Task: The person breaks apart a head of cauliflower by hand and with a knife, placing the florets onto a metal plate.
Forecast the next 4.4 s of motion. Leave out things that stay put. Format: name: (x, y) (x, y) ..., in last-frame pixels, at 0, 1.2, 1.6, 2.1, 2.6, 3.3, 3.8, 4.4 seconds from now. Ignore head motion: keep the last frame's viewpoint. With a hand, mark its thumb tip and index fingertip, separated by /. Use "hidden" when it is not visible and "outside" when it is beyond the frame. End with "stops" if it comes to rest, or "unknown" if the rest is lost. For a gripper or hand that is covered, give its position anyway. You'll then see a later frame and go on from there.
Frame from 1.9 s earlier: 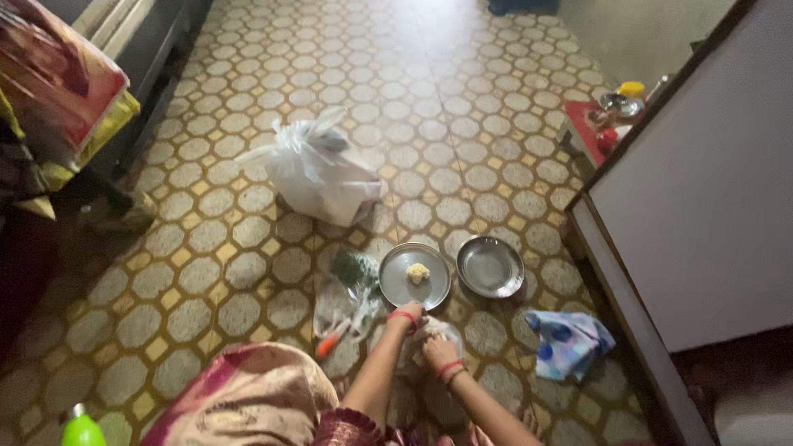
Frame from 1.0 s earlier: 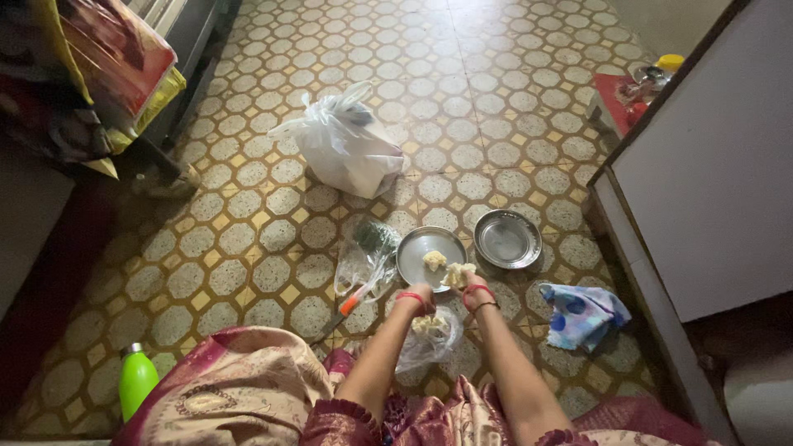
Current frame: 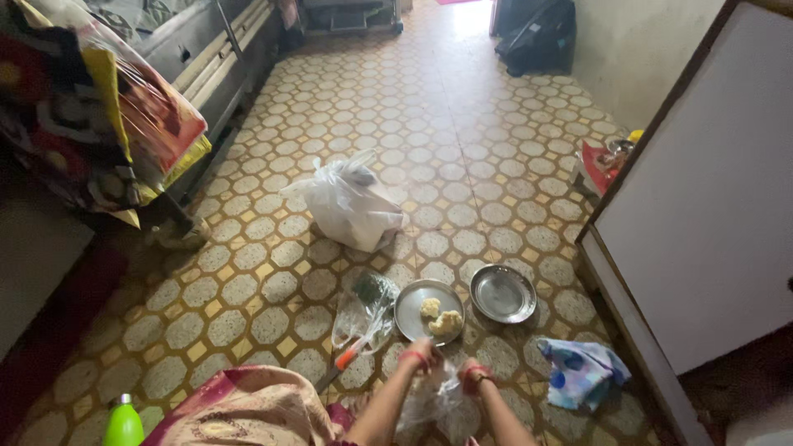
small clear plastic bag: (434, 394) (450, 374) (453, 373) (485, 356) (484, 310) (499, 294) (578, 250) (564, 234)
left hand: (446, 362)/(447, 360) (444, 367)/(440, 351) (439, 351)/(440, 351) (419, 298)/(417, 301) (482, 326)/(483, 322) (483, 339)/(491, 335) (455, 292)/(457, 291) (487, 315)/(499, 301)
right hand: (462, 370)/(464, 372) (456, 366)/(452, 355) (469, 379)/(459, 357) (489, 358)/(488, 351) (486, 354)/(484, 346) (473, 325)/(473, 314) (582, 297)/(578, 302) (597, 290)/(602, 295)

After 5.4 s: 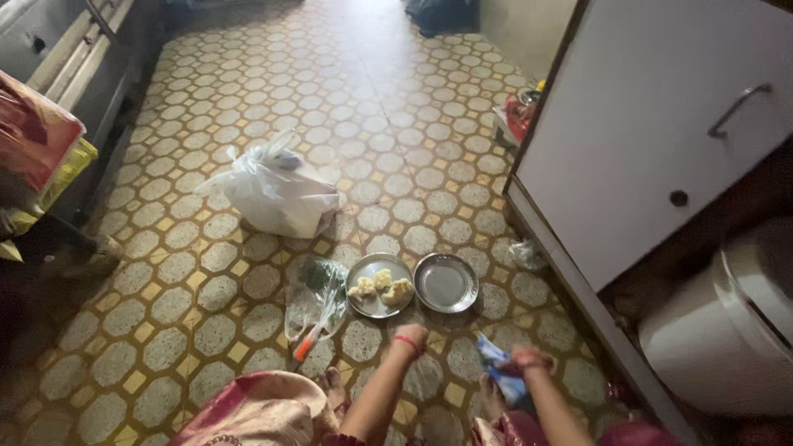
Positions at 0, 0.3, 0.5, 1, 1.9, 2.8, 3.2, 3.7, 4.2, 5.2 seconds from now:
orange-handled knife: (302, 349) (302, 349) (302, 349) (327, 338) (449, 288) (476, 342) (483, 330) (532, 267) (486, 223) (469, 206)
blue patterned cloth: (503, 369) (565, 370) stops
shiny steel plate with patterned rim: (446, 284) (446, 284) (471, 273) (477, 270) stops
round cauliflower floret: (383, 280) (383, 280) (383, 280) (383, 280) (383, 280) (383, 280) (383, 280) (383, 280) (383, 280) (403, 226)
left hand: (424, 340)/(424, 338) (409, 326)/(404, 323) (389, 314)/(384, 314) (316, 335)/(305, 332) (434, 281)/(439, 268) (406, 294)/(399, 295) (400, 287)/(397, 291) (353, 295)/(353, 294) (359, 271)/(347, 259) (424, 227)/(392, 203)
right hand: (497, 366)/(513, 362) (477, 285)/(485, 289) (470, 290)/(482, 291) (441, 310)/(449, 307) (453, 298)/(459, 284) (450, 346)/(461, 343) (471, 344)/(476, 352) (509, 274)/(507, 274) (484, 238)/(477, 243) (471, 223)/(468, 222)

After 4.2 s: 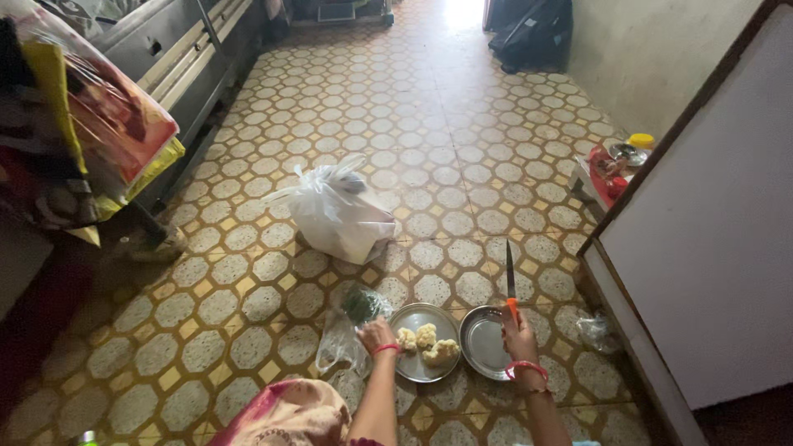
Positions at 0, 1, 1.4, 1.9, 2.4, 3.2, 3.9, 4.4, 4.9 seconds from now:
orange-handled knife: (511, 297) (513, 297) (509, 371) (464, 395) (454, 340) (443, 329) (422, 332) (438, 332) (463, 320)
round cauliflower floret: (426, 334) (436, 287) (436, 317) (427, 319) (429, 312) (376, 293) (398, 298) (416, 298) (435, 295)
left hand: (386, 322)/(377, 309) (454, 288)/(427, 264) (457, 331)/(432, 288) (443, 325)/(423, 293) (447, 331)/(428, 295) (396, 305)/(374, 281) (395, 287)/(398, 289) (406, 285)/(425, 283) (420, 288)/(432, 279)
right hand: (507, 308)/(500, 313) (497, 289)/(494, 289) (467, 298)/(473, 301) (426, 329)/(450, 330) (438, 314)/(451, 322) (437, 312)/(442, 329) (428, 344)/(428, 337) (422, 329)/(438, 325) (427, 304)/(437, 309)

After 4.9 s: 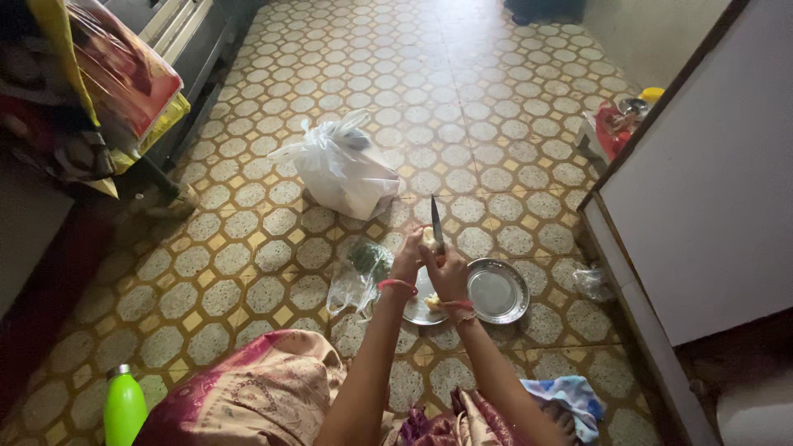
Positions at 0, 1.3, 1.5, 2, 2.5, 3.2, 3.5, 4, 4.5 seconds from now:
orange-handled knife: (437, 233) (452, 258) (492, 268) (480, 313) (497, 251) (481, 240) (474, 246) (477, 242) (491, 298)
shiny steel plate with patterned rim: (496, 291) (496, 291) (496, 291) (491, 297) (494, 326) stops
round cauliflower floret: (429, 238) (416, 266) (412, 283) (429, 265) (467, 259) (475, 260) (469, 260) (456, 258) (475, 260)
left hand: (416, 232)/(428, 225) (404, 252)/(416, 249) (414, 261)/(415, 259) (423, 249)/(435, 250) (459, 244)/(472, 238) (460, 248)/(465, 241) (458, 248)/(462, 242) (447, 245)/(450, 240) (474, 260)/(479, 255)
right hand: (422, 247)/(432, 252) (457, 241)/(449, 265) (474, 261)/(482, 274) (469, 324)/(481, 322) (491, 249)/(489, 243) (463, 273)/(480, 251) (463, 268)/(477, 257) (454, 267)/(482, 264) (485, 257)/(483, 260)

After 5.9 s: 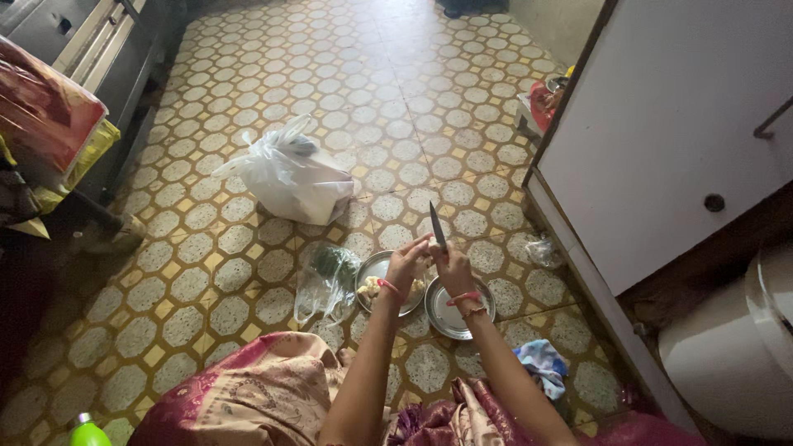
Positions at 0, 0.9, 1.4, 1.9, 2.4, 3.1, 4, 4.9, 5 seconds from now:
orange-handled knife: (439, 235) (455, 287) (466, 295) (439, 315) (440, 308) (438, 323) (442, 310) (438, 326) (436, 330)
round cauliflower floret: (426, 249) (441, 280) (425, 277) (423, 272) (421, 272) (424, 275) (412, 256) (421, 258) (423, 259)
left hand: (422, 243)/(428, 233) (453, 275)/(451, 270) (436, 269)/(432, 264) (429, 264)/(430, 260) (426, 263)/(428, 261) (430, 265)/(432, 264) (407, 247)/(413, 244) (417, 247)/(422, 245) (419, 247)/(422, 246)
right hand: (434, 247)/(438, 253) (453, 274)/(457, 298) (461, 284)/(459, 305) (446, 323)/(445, 305) (445, 314)/(443, 301) (435, 327)/(435, 315) (441, 311)/(438, 306) (434, 328)/(434, 328) (431, 334)/(436, 329)

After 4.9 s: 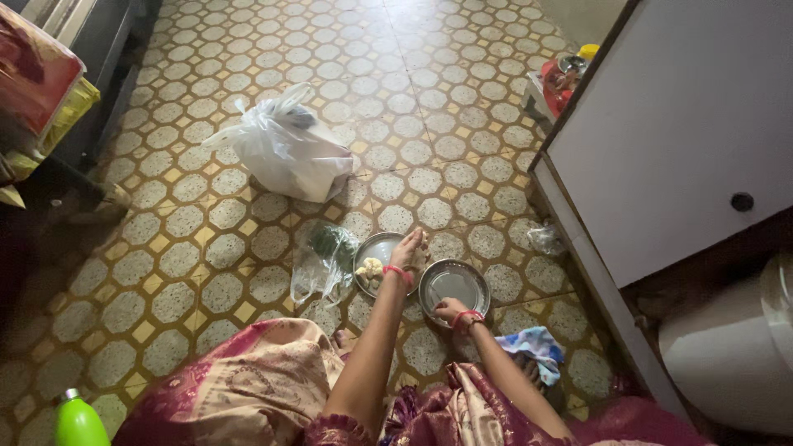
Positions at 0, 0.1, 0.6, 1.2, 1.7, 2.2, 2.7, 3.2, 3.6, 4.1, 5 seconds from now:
orange-handled knife: (436, 308) (434, 313) (434, 314) (426, 298) (421, 336) (419, 337) (418, 299) (447, 239) (444, 232) (453, 236) (444, 279)
round cauliflower floret: (423, 240) (424, 241) (425, 241) (426, 239) (435, 240) (428, 240) (417, 239) (425, 241) (432, 242) (443, 248) hidden
left hand: (420, 229)/(424, 227) (421, 229)/(425, 228) (421, 231)/(425, 230) (421, 228)/(425, 226) (431, 226)/(436, 226) (424, 223)/(428, 218) (418, 235)/(416, 228) (421, 235)/(424, 226) (427, 236)/(433, 230) (445, 246)/(446, 242) (446, 272)/(441, 274)
right hand: (432, 311)/(432, 310) (429, 316)/(434, 312) (434, 318)/(435, 319) (417, 305)/(415, 296) (433, 345)/(421, 319) (426, 340)/(428, 335) (422, 313)/(432, 302) (447, 244)/(439, 247) (437, 242)/(438, 251) (449, 249)/(442, 246) (447, 266)/(439, 289)

